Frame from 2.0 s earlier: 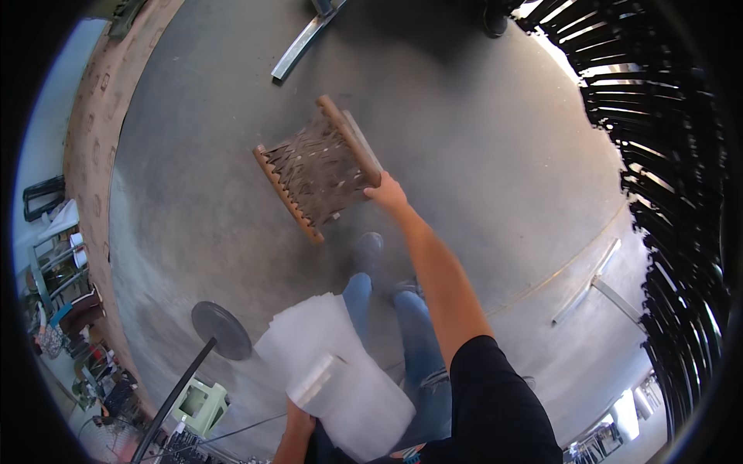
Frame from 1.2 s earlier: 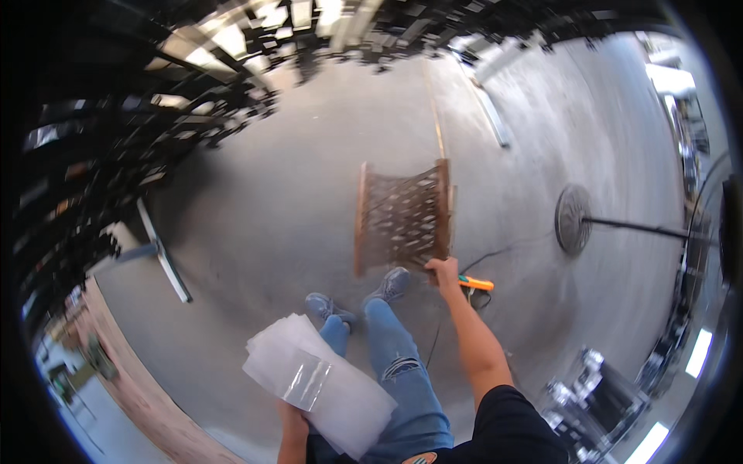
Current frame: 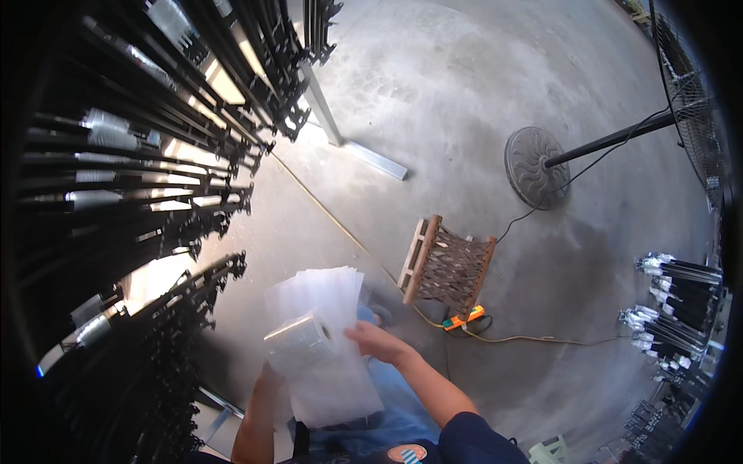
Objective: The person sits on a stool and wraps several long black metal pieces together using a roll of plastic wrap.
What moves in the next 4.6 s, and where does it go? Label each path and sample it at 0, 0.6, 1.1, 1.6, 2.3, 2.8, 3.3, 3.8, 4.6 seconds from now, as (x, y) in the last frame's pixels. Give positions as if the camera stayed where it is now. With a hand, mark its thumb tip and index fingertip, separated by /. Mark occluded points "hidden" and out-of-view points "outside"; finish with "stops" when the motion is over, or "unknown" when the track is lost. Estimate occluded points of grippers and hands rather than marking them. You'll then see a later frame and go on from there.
roll of clear plastic wrap: (298, 342) (285, 266) (310, 265) (364, 220) (400, 118) (386, 117) (367, 148) (373, 154) hidden
stack of white foam sheets: (325, 348) (327, 265) (344, 235) (395, 232) (395, 232) (395, 232) (395, 232) (373, 224) (358, 211)
left hand: (288, 345)/(295, 329) (274, 269)/(282, 253) (303, 262)/(299, 239) (363, 238)/(348, 231) (383, 107)/(370, 89) (351, 176)/(339, 168) (326, 182)/(310, 172) (331, 179)/(322, 175) (325, 203)/(309, 190)
right hand: (345, 324)/(332, 326) (325, 238)/(325, 229) (330, 219)/(327, 213) (367, 216)/(355, 212) (426, 116)/(392, 91) (392, 119)/(386, 102) (369, 159)/(367, 137) (376, 148)/(370, 138) (349, 178)/(344, 183)

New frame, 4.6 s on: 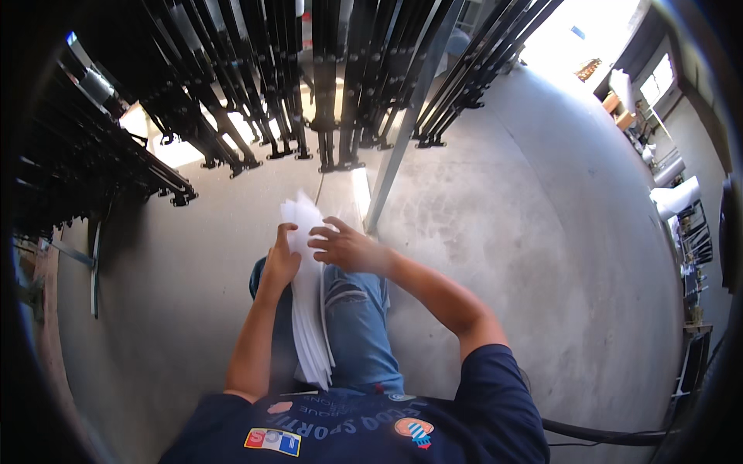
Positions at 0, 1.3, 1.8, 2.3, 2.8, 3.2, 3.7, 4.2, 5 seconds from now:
stack of white foam sheets: (306, 290) (331, 324) stops
single white foam sheet: hidden (422, 101) (442, 121) (460, 127) (434, 139) (450, 143) (408, 211) (415, 240) (432, 158)
bundle of long black metal frames: (476, 75) (528, 62) (542, 72) (542, 58) (543, 46) (542, 55) (503, 84) (487, 92) (495, 78)
left hand: (292, 253)/(294, 229) (456, 97)/(458, 81) (471, 113)/(478, 88) (473, 115)/(465, 92) (434, 105)/(445, 94) (418, 113)/(428, 97) (469, 122)/(485, 114) (473, 127)/(479, 109) (466, 105)/(472, 94)
right hand: (329, 257)/(321, 257) (487, 87)/(488, 84) (513, 101)/(513, 104) (502, 103)/(504, 102) (484, 117)/(481, 119) (495, 120)/(493, 121) (463, 176)/(469, 173) (456, 172)/(458, 177) (480, 114)/(481, 117)

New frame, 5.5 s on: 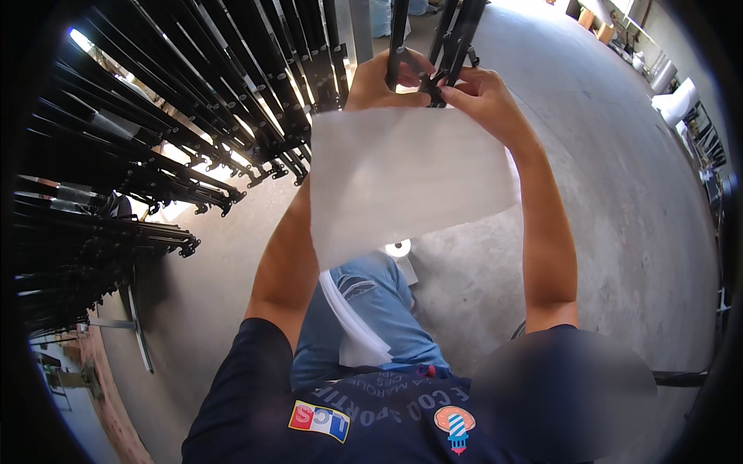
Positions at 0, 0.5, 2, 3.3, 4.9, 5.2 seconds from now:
single white foam sheet: (409, 176) (406, 171) (418, 123) (401, 190) (400, 146) (404, 155)
bundle of long black metal frames: (447, 41) (447, 44) (469, 22) (444, 37) (448, 15) (441, 15)
left hand: (425, 99)/(425, 68) (425, 100)/(410, 55) (414, 79)/(432, 71) (419, 80)/(429, 65) (446, 51)/(439, 51) (444, 65)/(437, 60)
right hand: (442, 88)/(439, 85) (446, 93)/(444, 93) (486, 75)/(489, 79) (443, 102)/(441, 103) (438, 58)/(456, 56) (445, 67)/(451, 57)

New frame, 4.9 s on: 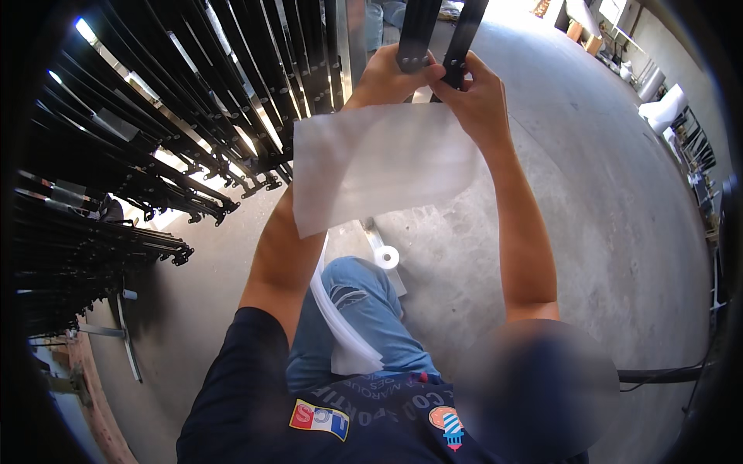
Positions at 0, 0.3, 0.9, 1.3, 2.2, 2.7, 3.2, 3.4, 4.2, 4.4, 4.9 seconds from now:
single white foam sheet: (392, 160) (396, 169) (385, 168) (407, 168) (379, 193) (368, 179) (384, 176) (385, 180) (386, 202) (396, 194) (399, 199)
bundle of long black metal frames: (441, 35) (434, 36) (428, 37) (408, 38) (414, 53) (422, 49) (423, 43) (426, 42) (424, 49) (420, 47) (408, 60)
left hand: (437, 70)/(431, 70) (436, 84)/(429, 78) (426, 76)/(427, 66) (424, 71)/(422, 68) (382, 84)/(400, 66) (402, 73)/(408, 75) (407, 71)/(412, 71) (407, 76)/(410, 75) (409, 69)/(421, 60) (408, 67)/(421, 62) (361, 77)/(401, 85)
right hand: (430, 77)/(447, 74) (436, 85)/(442, 76) (438, 88)/(454, 82) (430, 89)/(447, 91) (387, 118)/(412, 111) (408, 107)/(419, 105) (410, 103)/(417, 104) (409, 106)/(418, 108) (420, 113)/(425, 106) (417, 113)/(423, 106) (444, 114)/(445, 117)

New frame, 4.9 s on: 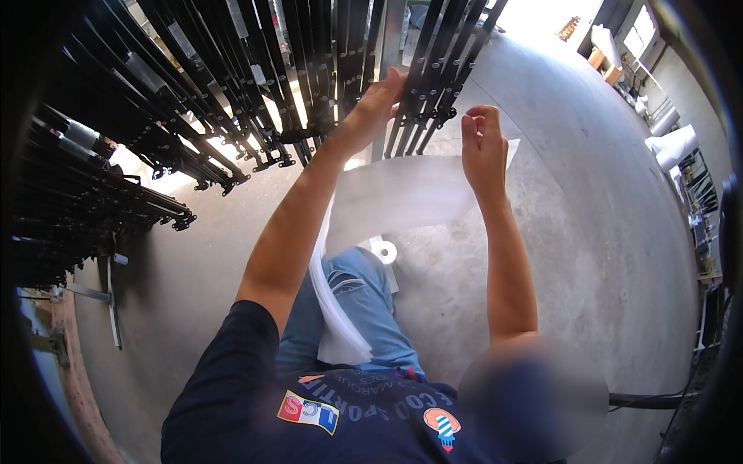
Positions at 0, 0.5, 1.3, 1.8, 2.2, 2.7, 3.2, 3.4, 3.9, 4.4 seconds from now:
single white foam sheet: (412, 191) (430, 146) (419, 146) (432, 149) (438, 133) (479, 101) (470, 95) (471, 80) (408, 26) (430, 29)
bundle of long black metal frames: (441, 60) (447, 62) (456, 70) (448, 63) (450, 59) (456, 52) (449, 54) (448, 53) (450, 46) (485, 45)
left hand: (395, 68)/(430, 83) (406, 131)/(427, 79) (436, 122)/(442, 99) (424, 116)/(422, 105) (407, 107)/(415, 97) (422, 72)/(434, 60) (410, 69)/(422, 64) (414, 70)/(425, 63) (416, 69)/(426, 66) (449, 69)/(467, 1)
right hand: (467, 117)/(467, 120) (453, 75)/(452, 84) (457, 117)/(445, 107) (445, 124)/(440, 109) (452, 103)/(445, 93) (475, 66)/(476, 66) (484, 88)/(481, 76) (497, 68)/(501, 64) (472, 28)/(448, 21) (465, 66)/(457, 50)

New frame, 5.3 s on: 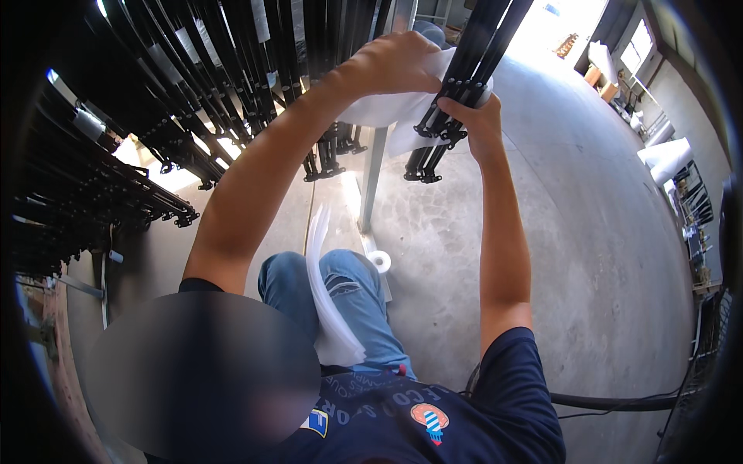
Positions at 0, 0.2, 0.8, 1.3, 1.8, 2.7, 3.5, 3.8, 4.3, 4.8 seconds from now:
single white foam sheet: (395, 110) (392, 123) (411, 131) (474, 121) (484, 95) (445, 115) (346, 83) (355, 113) (349, 61) (348, 75)
bundle of long black metal frames: (471, 67) (472, 64) (464, 53) (458, 43) (454, 41) (457, 56) (441, 76) (441, 68) (446, 65) (448, 62)
left hand: (436, 81)/(428, 64) (445, 91)/(434, 78) (449, 107)/(443, 79) (485, 109)/(478, 105) (469, 94)/(489, 77) (425, 80)/(436, 79) (405, 107)/(409, 98) (374, 177)/(360, 163) (406, 99)/(405, 88) (403, 93)/(398, 90)
right hand: (439, 102)/(445, 91) (440, 100)/(444, 90) (430, 101)/(434, 91) (433, 102)/(438, 87) (459, 109)/(452, 87) (457, 130)/(464, 107) (458, 118)/(485, 112) (425, 74)/(423, 66) (416, 68)/(447, 46) (417, 74)/(467, 42)

